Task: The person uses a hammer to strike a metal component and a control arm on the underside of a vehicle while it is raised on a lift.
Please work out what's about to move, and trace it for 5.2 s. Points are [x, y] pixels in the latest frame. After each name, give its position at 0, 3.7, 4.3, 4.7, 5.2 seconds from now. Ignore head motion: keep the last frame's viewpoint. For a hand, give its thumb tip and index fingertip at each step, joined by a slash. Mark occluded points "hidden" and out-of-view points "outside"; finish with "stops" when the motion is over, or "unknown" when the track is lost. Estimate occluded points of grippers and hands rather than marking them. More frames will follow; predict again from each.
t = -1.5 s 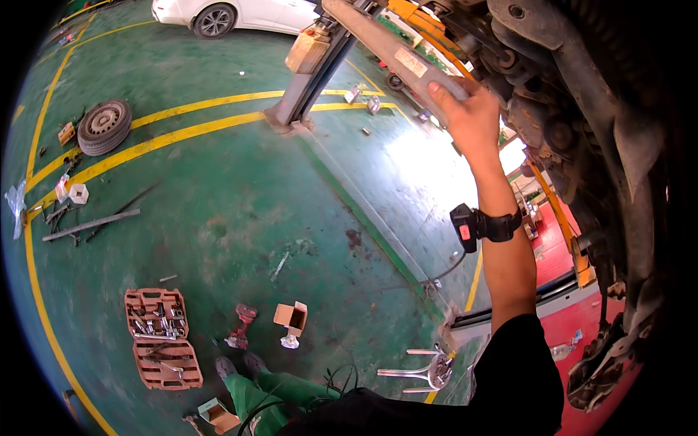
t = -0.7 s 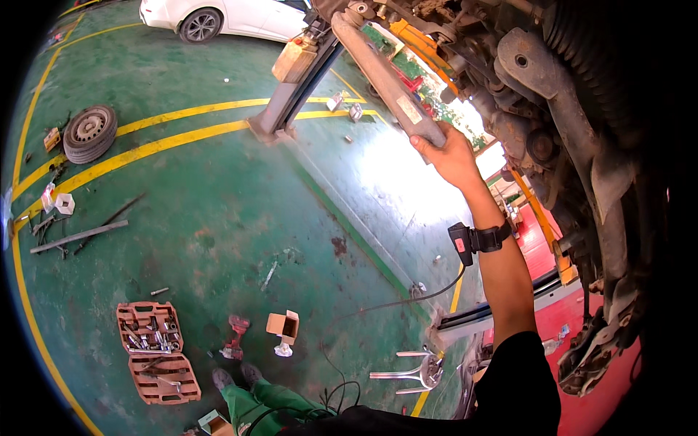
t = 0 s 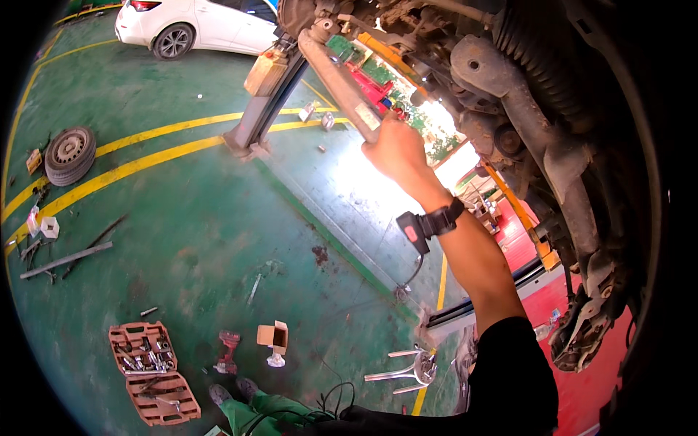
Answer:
wooden-handled sledge hammer: hidden outside [131, 399] [164, 287] [181, 201]
metal control arm with white label: [340, 85] hidden [352, 95] stops
left hand: outside outside [126, 389]/[121, 385] [151, 273]/[148, 268] [145, 183]/[157, 166]
right hand: [370, 146]/[394, 125] [320, 273]/[320, 277] [228, 341]/[229, 338] [175, 326]/[173, 296] [150, 198]/[161, 197]

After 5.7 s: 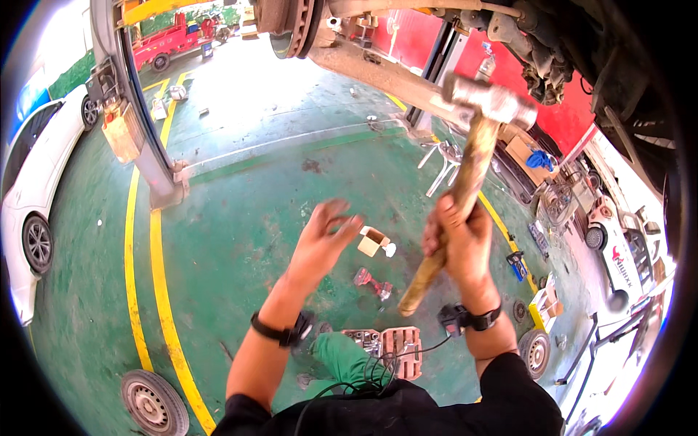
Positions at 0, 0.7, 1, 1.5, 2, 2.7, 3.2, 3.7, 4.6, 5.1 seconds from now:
wooden-handled sledge hammer: [469, 174] [462, 146] [476, 133] [422, 101] [427, 97] [444, 105] [434, 103] [438, 106] [444, 104] [452, 105]
metal control arm with white label: [384, 75] [386, 74] [398, 69] [371, 72] [365, 67] [373, 65] [366, 64] [366, 65] [382, 65] [387, 65]
left hand: [353, 221]/[344, 202] [454, 110]/[452, 93] [468, 95]/[467, 89] [441, 76]/[444, 70] [450, 78]/[446, 73] [456, 75]/[447, 71] [455, 66]/[451, 66] [446, 69]/[440, 68] [454, 70]/[447, 68] [474, 63]/[463, 59]
right hand: [442, 198]/[437, 209] [451, 110]/[453, 124] [464, 87]/[464, 102] [409, 104]/[418, 116] [413, 100]/[423, 112] [426, 83]/[432, 93] [417, 111]/[426, 111] [418, 94]/[428, 105] [425, 68]/[431, 81] [435, 73]/[442, 86]

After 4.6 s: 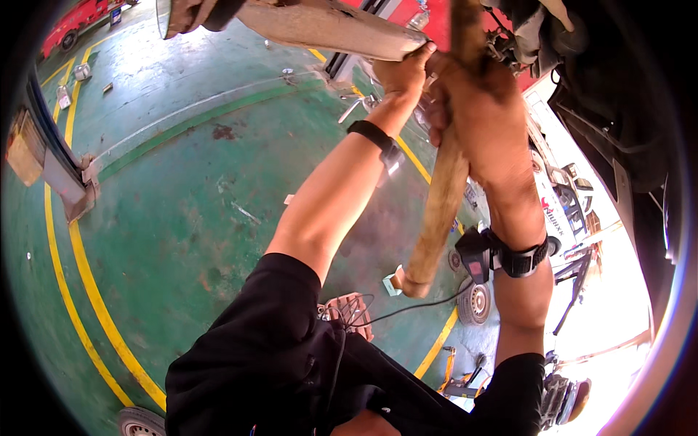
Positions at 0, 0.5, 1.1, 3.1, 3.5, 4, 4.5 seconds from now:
wooden-handled sledge hammer: [458, 125] [471, 131] [456, 112] [448, 131] [427, 123] [423, 143] [370, 236]
metal control arm with white label: [329, 27] [336, 28] [308, 24] [322, 24] [314, 26] [297, 91] [226, 252]
left hand: [431, 46]/[418, 40] [459, 42]/[443, 34] [421, 33]/[410, 25] [436, 36]/[421, 32] [432, 36]/[413, 29] [351, 60]/[354, 60] [237, 264]/[245, 264]
right hand: [437, 62]/[440, 83] [453, 75]/[457, 96] [428, 104]/[435, 115] [428, 85]/[433, 105] [411, 110]/[419, 140] [398, 144]/[410, 165] [353, 222]/[359, 228]

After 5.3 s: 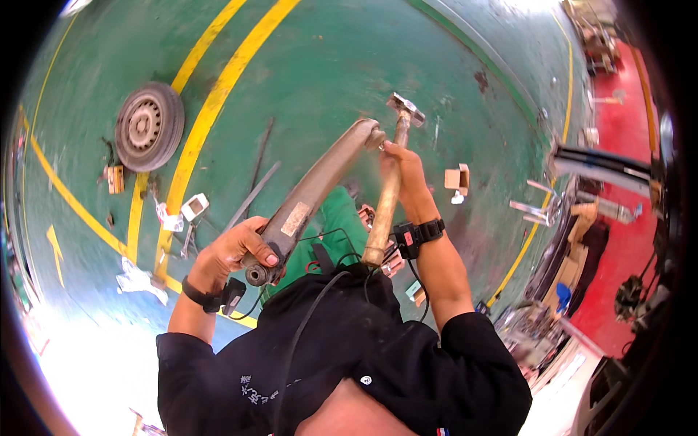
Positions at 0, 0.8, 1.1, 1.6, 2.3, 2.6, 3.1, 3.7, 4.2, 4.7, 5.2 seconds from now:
wooden-handled sledge hammer: [393, 174] [310, 158] [346, 158] [359, 187] [240, 256] [227, 292] [199, 292] [177, 343] [244, 385] [342, 409] [416, 399]
metal control arm with white label: [311, 193] [242, 239] [233, 276] [234, 333] [242, 351] [233, 344] [240, 332] [253, 338] [253, 338] hidden hidden
left hand: [274, 261]/[288, 242] [252, 292]/[267, 273] [242, 284]/[247, 285] [230, 334]/[235, 332] [239, 356]/[240, 351] [233, 349]/[234, 344] [252, 343]/[251, 340] [312, 372]/[308, 369] [382, 351]/[377, 348] [341, 317]/[337, 316] [361, 316]/[358, 317]
right hand: [388, 143]/[385, 148] [283, 142]/[287, 145] [328, 150]/[328, 151] [346, 180]/[346, 181] [226, 252]/[229, 252] [219, 286]/[222, 287] [196, 287]/[198, 288] [179, 345]/[178, 344] [249, 387]/[249, 387] [347, 408]/[347, 410] [423, 395]/[423, 395]

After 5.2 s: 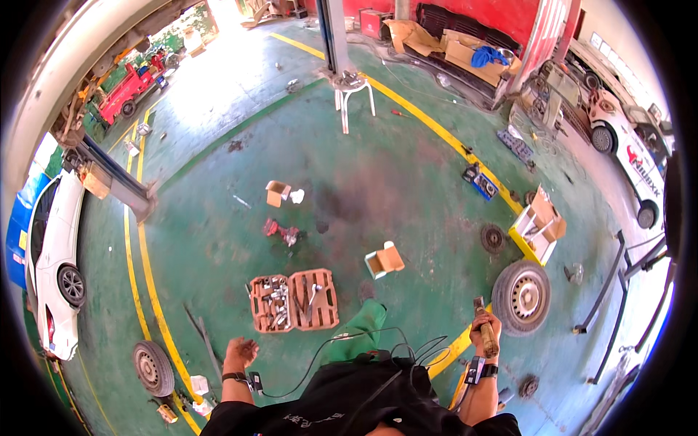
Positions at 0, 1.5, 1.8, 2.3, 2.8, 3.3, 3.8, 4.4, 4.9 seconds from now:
wooden-handled sledge hammer: [485, 329] [437, 111] [415, 100] [376, 87] [365, 73] [363, 79] [361, 68] [364, 70] [389, 100]
left hand: [240, 334]/[251, 338] outside outside outside outside outside outside outside [328, 158]/[331, 159]
right hand: [487, 313]/[486, 314] [426, 101]/[429, 102] [406, 91]/[409, 93] [366, 79]/[369, 80] [355, 69]/[356, 70] [351, 77]/[354, 78] [351, 66]/[353, 68] [354, 68]/[355, 70] [383, 101]/[386, 100]

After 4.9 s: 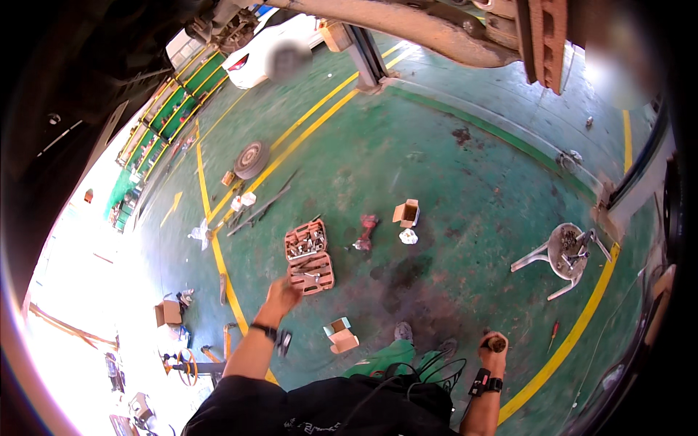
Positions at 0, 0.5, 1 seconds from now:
wooden-handled sledge hammer: [494, 342] [489, 352] [436, 328]
left hand: [286, 276]/[298, 279] [252, 401]/[261, 407] [257, 381]/[268, 388]
right hand: [496, 333]/[495, 337] [494, 341]/[491, 343] [444, 324]/[438, 329]

